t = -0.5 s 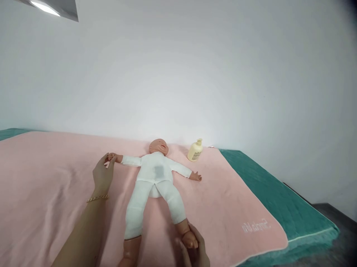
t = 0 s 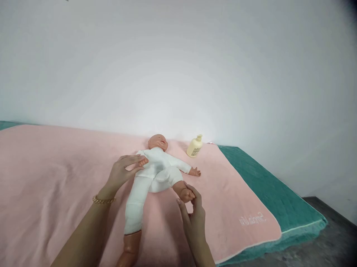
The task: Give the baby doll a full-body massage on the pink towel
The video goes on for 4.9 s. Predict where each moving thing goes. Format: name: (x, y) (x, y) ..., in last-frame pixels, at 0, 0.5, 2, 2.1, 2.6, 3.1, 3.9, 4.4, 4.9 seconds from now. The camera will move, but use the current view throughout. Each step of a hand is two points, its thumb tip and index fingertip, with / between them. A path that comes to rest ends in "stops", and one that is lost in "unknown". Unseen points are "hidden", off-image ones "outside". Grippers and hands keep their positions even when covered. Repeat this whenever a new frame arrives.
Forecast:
left hand: (144, 166)/(144, 159) (149, 172)/(153, 168) unknown
right hand: (181, 199)/(186, 186) (175, 183)/(181, 174) (182, 236)/(187, 218) (184, 234)/(189, 216) (179, 195)/(184, 183) (173, 192)/(179, 180) (183, 214)/(187, 197) (175, 244)/(182, 221) (179, 239)/(185, 220)

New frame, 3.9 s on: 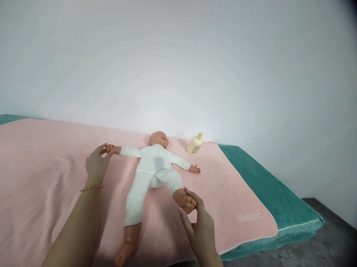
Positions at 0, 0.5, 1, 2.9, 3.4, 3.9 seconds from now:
left hand: (113, 150)/(107, 146) (111, 156)/(111, 160) (113, 152)/(110, 149) unknown
right hand: (181, 208)/(186, 192) (173, 236)/(181, 215) (177, 232)/(184, 214) (184, 225)/(190, 207) (174, 237)/(180, 217) (178, 227)/(186, 212)

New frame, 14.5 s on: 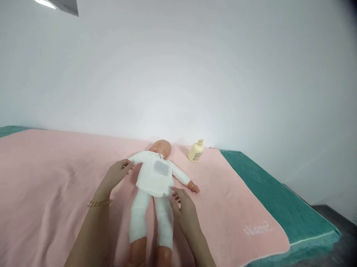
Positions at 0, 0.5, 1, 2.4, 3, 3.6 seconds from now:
left hand: (136, 162)/(136, 168) (155, 192)/(157, 191) (157, 183)/(155, 188) (154, 171)/(154, 176) (155, 161)/(160, 161) (154, 162)/(160, 162)
right hand: (172, 195)/(170, 188) (167, 185)/(161, 186) (165, 186)/(159, 185) (162, 170)/(161, 177) (166, 157)/(163, 164) (165, 161)/(161, 162)

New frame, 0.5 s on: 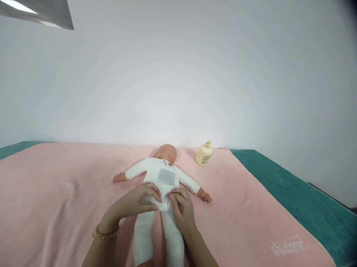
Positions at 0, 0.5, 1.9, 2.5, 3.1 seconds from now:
left hand: (160, 208)/(162, 205) (162, 196)/(160, 201) (158, 181)/(159, 187) (159, 169)/(165, 169) (158, 170)/(164, 170)
right hand: (173, 197)/(166, 198) (171, 198)/(164, 197) (167, 179)/(167, 188) (170, 164)/(168, 172) (170, 168)/(166, 170)

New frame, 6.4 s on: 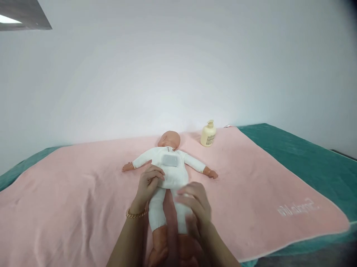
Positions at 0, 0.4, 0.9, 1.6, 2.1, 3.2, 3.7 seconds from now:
left hand: (157, 176)/(164, 181) (162, 181)/(167, 188) (160, 178)/(167, 182) (158, 174)/(166, 172) (163, 172)/(168, 171) (163, 154)/(169, 154) (163, 155)/(168, 155)

